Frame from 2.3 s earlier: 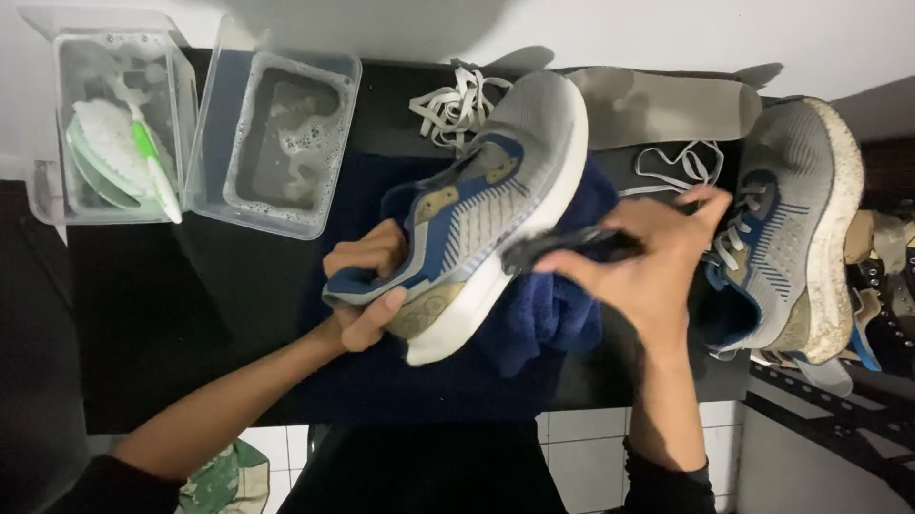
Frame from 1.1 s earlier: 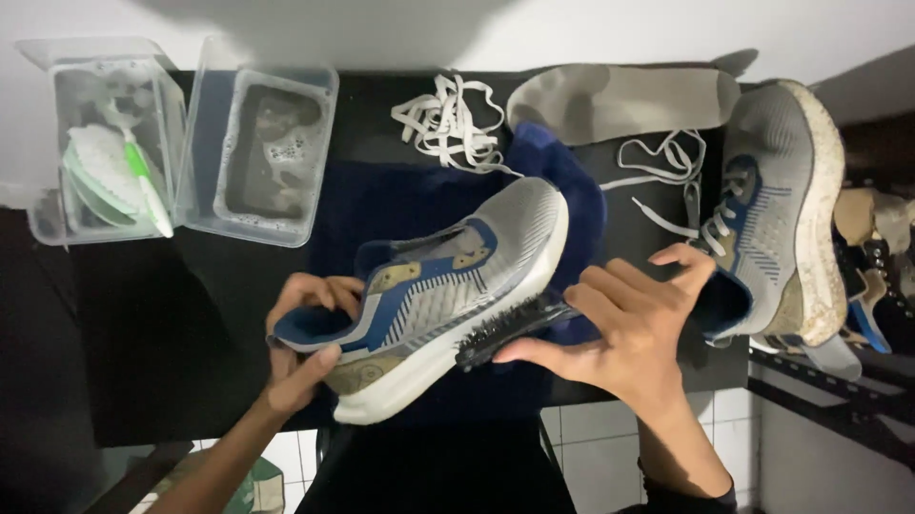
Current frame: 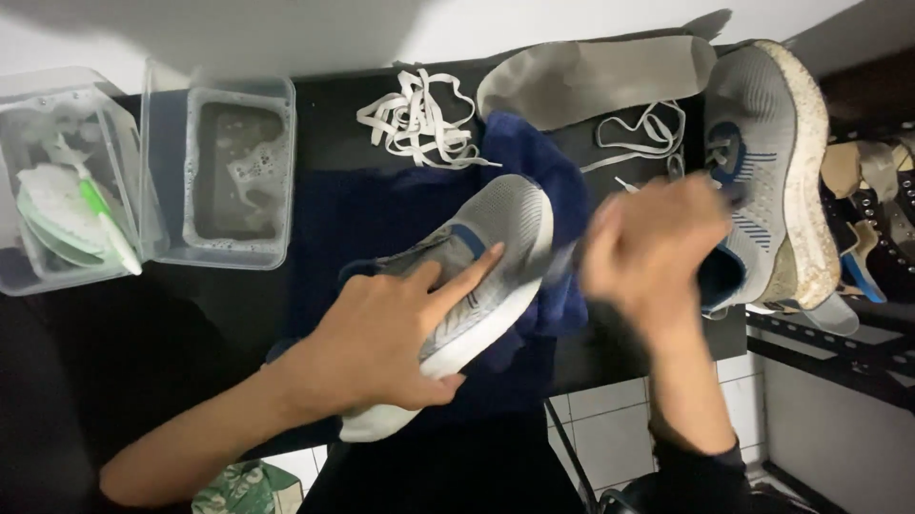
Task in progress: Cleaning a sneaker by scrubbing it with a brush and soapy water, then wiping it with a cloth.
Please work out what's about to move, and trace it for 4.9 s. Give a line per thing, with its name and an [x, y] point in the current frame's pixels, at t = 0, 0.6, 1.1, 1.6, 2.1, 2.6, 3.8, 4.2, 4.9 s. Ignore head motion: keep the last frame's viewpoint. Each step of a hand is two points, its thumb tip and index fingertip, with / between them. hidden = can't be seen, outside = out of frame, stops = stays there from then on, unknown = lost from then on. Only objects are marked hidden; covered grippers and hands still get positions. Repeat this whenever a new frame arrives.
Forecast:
grey and blue unlaced sneaker: [446, 300] [448, 298] [445, 302] [444, 308] [445, 305] [400, 337] [413, 347] [408, 349] [402, 345]
black long-handled scrub brush: [622, 240] [591, 277] [579, 252] [582, 141] [595, 143] [621, 187] [556, 261] [571, 266] [598, 213]
left hand: [463, 381]/[501, 246] [464, 381]/[503, 248] [461, 385]/[506, 256] [458, 392]/[510, 263] [453, 391]/[509, 267] [430, 390]/[478, 312] [435, 349]/[485, 307] [435, 356]/[483, 304] [426, 336]/[472, 296]
right hand: [619, 203]/[625, 255] [571, 228]/[598, 260] [563, 246]/[580, 252] [563, 124]/[566, 162] [562, 121]/[605, 143] [589, 141]/[639, 173] [541, 214]/[574, 244] [559, 232]/[590, 263] [603, 175]/[621, 218]

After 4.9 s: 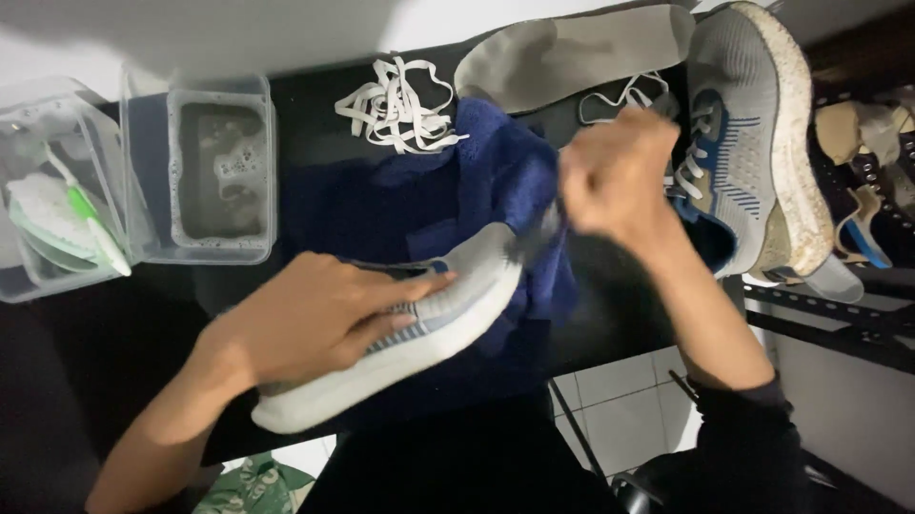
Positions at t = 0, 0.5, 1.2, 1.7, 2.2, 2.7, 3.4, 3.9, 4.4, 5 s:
grey and blue unlaced sneaker: [389, 331] [380, 337] [383, 330] [400, 326] [413, 299] [416, 285] [433, 273] [429, 270] [426, 268] [407, 266]
black long-handled scrub brush: [579, 188] [523, 285] [564, 223] [582, 246] [556, 153] [563, 227] [577, 195] [494, 316] [529, 240] [533, 211]
left hand: [412, 320]/[457, 280] [402, 319]/[450, 282] [403, 306]/[446, 269] [414, 313]/[464, 267] [428, 268]/[449, 197] [424, 240]/[445, 177] [455, 244]/[469, 171] [445, 249]/[466, 177] [444, 248]/[465, 179] [421, 216]/[449, 172]
right hand: [580, 150]/[602, 192] [507, 245]/[542, 277] [558, 193]/[576, 220] [582, 180]/[611, 237] [572, 122]/[589, 187] [584, 194]/[599, 225] [557, 159]/[605, 204] [454, 311]/[482, 329] [499, 225]/[536, 220] [512, 159]/[547, 192]

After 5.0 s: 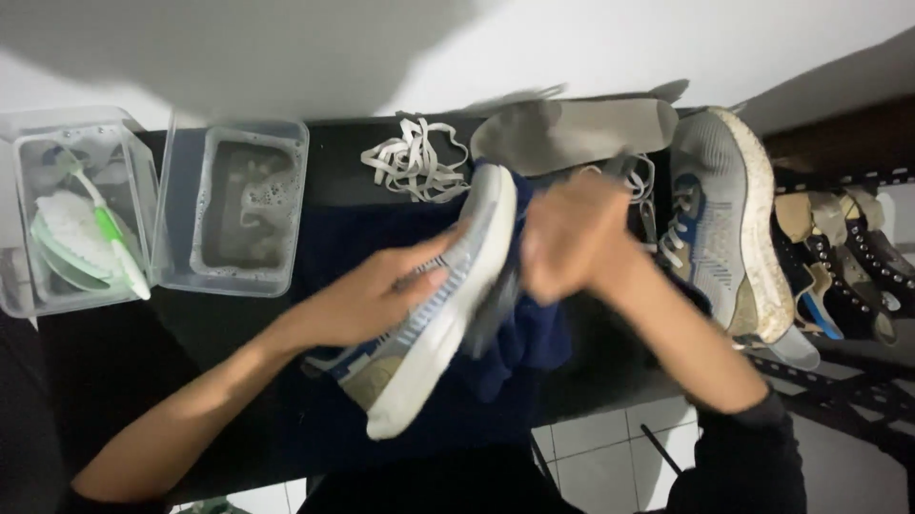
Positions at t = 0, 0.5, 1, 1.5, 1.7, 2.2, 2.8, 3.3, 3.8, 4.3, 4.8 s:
grey and blue unlaced sneaker: [426, 307] [434, 303] [432, 305] [433, 305] [438, 300] [417, 257] [435, 256] [434, 259] [436, 253] [442, 254] [449, 249]
black long-handled scrub brush: [536, 264] [568, 171] [558, 208] [543, 314] [524, 337] [513, 356] [513, 360] [543, 316] [522, 347] [523, 318] [554, 278]
left hand: [447, 265]/[469, 226] [452, 273]/[478, 236] [456, 273]/[481, 236] [458, 281]/[482, 233] [451, 272]/[470, 213] [431, 214]/[422, 149] [455, 345]/[482, 279] [455, 320]/[468, 288] [445, 323]/[461, 299] [448, 338]/[475, 300] [454, 339]/[482, 300]
right hand: [521, 216]/[550, 249] [566, 136]/[589, 178] [559, 170]/[586, 209] [548, 295]/[566, 305] [532, 313]/[541, 338] [507, 331]/[529, 357] [505, 343]/[531, 372] [557, 280]/[571, 322] [489, 325]/[524, 342] [503, 290]/[532, 311] [521, 262]/[557, 290]

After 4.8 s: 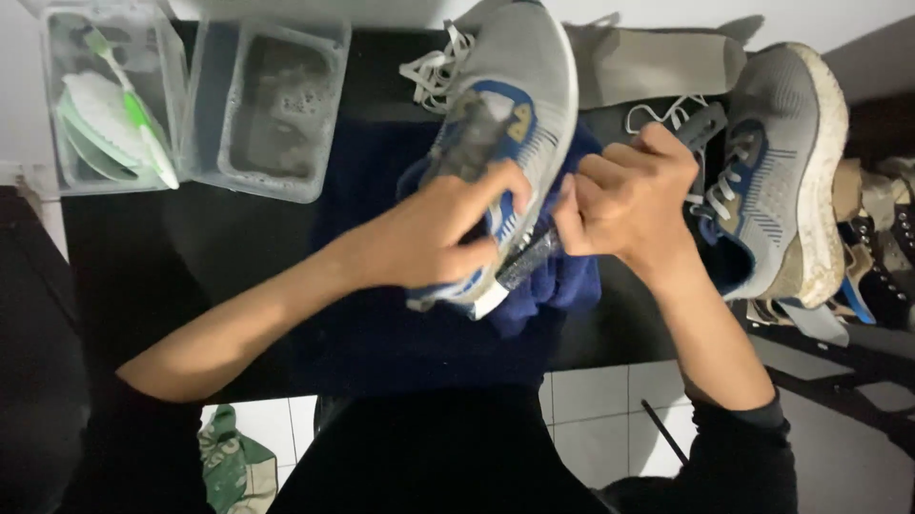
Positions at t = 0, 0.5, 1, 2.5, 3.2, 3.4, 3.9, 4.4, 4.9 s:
grey and blue unlaced sneaker: [493, 157] [495, 155] [480, 160] [487, 159] [459, 177] [440, 178] [463, 208] [475, 213] [457, 238]
black long-handled scrub brush: [600, 203] [560, 271] [588, 205] [634, 176] [613, 97] outside [617, 127] [622, 341] [587, 236]
blue microfiber wiping cloth: [558, 264] [558, 264] [558, 264] [558, 264] [572, 183] [594, 111] [570, 58] [518, 242] [551, 130]
left hand: [489, 256]/[523, 216] [495, 253]/[529, 212] [480, 239]/[505, 205] [457, 222]/[477, 184] [471, 195]/[484, 90] [453, 201]/[479, 92] [473, 213]/[505, 132] [479, 223]/[522, 164] [483, 210]/[520, 122]
right hand: [568, 182]/[601, 218] [520, 264]/[542, 293] [589, 181]/[594, 210] [596, 192]/[604, 176] [575, 96]/[579, 77] [647, 41]/[656, 4] [600, 113]/[589, 105] [598, 270]/[598, 245] [578, 187]/[581, 157]

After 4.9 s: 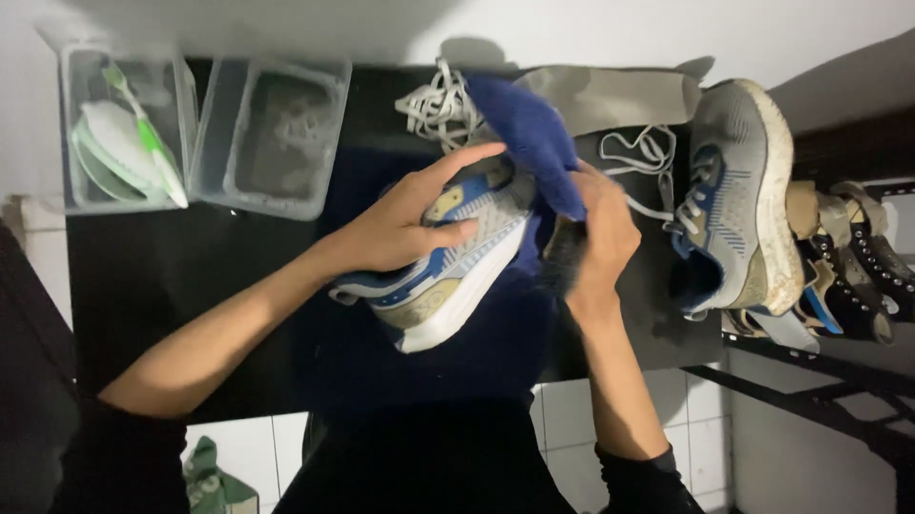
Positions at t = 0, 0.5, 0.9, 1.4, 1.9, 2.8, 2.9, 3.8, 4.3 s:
grey and blue unlaced sneaker: [450, 250] [476, 210] [459, 233] [467, 200] [466, 209] [446, 215] [440, 205] [455, 203] [545, 274]
black long-handled scrub brush: [568, 246] [472, 389] [574, 237] [462, 380] [454, 420] [547, 359] [625, 360] [479, 395] [674, 383]
blue microfiber wiping cloth: [532, 150] [466, 285] [550, 166] [440, 305] [444, 320] [561, 264] [572, 257] [526, 265] [582, 294]
left hand: [474, 224]/[505, 146] [477, 226]/[486, 174] [466, 220]/[479, 163] [458, 206]/[469, 174] [463, 210]/[480, 167] [445, 196]/[461, 148] [439, 173]/[448, 123] [429, 166]/[443, 151] [453, 220]/[505, 184]
right hand: [558, 201]/[559, 176] [449, 355]/[439, 347] [581, 216]/[568, 187] [440, 356]/[433, 357] [433, 397]/[429, 379] [555, 265]/[557, 314] [575, 292]/[561, 288] [473, 389]/[483, 347] [604, 325]/[599, 301]

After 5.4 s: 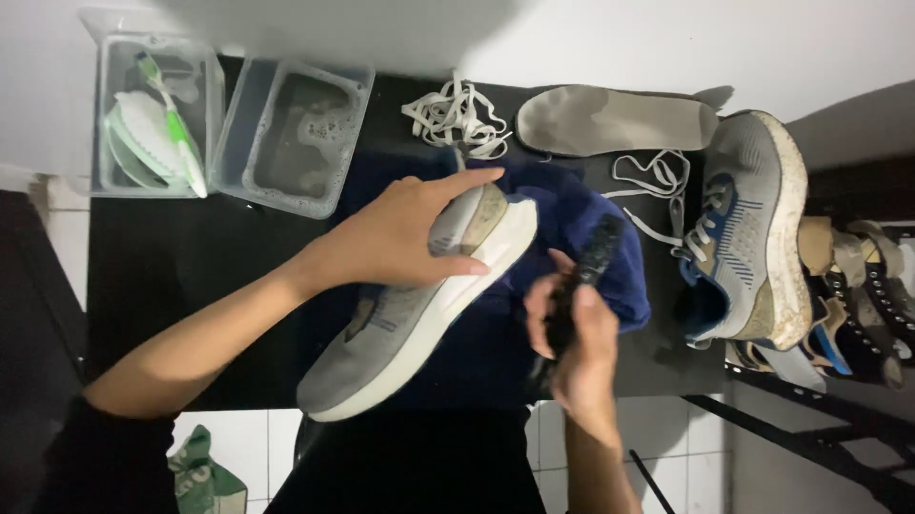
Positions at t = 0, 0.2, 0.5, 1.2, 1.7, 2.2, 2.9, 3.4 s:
grey and blue unlaced sneaker: [422, 300] [417, 294] [425, 329] [410, 282] [396, 292] [417, 307] [401, 273] [391, 270]
black long-handled scrub brush: [575, 303] [581, 272] [496, 198] [343, 101] [499, 146] [548, 204] [556, 193] [572, 193]
left hand: [484, 273]/[499, 173] [488, 263]/[504, 161] [492, 257]/[495, 204] [459, 224]/[468, 163] [459, 252]/[488, 193] [491, 310]/[514, 191] [499, 278]/[515, 182] [469, 291]/[495, 189]
right hand: [586, 281]/[546, 254] [599, 270]/[543, 250] [482, 214]/[472, 178] [351, 120]/[343, 125] [471, 136]/[501, 150] [545, 181]/[561, 201] [540, 163]/[558, 197] [557, 184]/[569, 209]

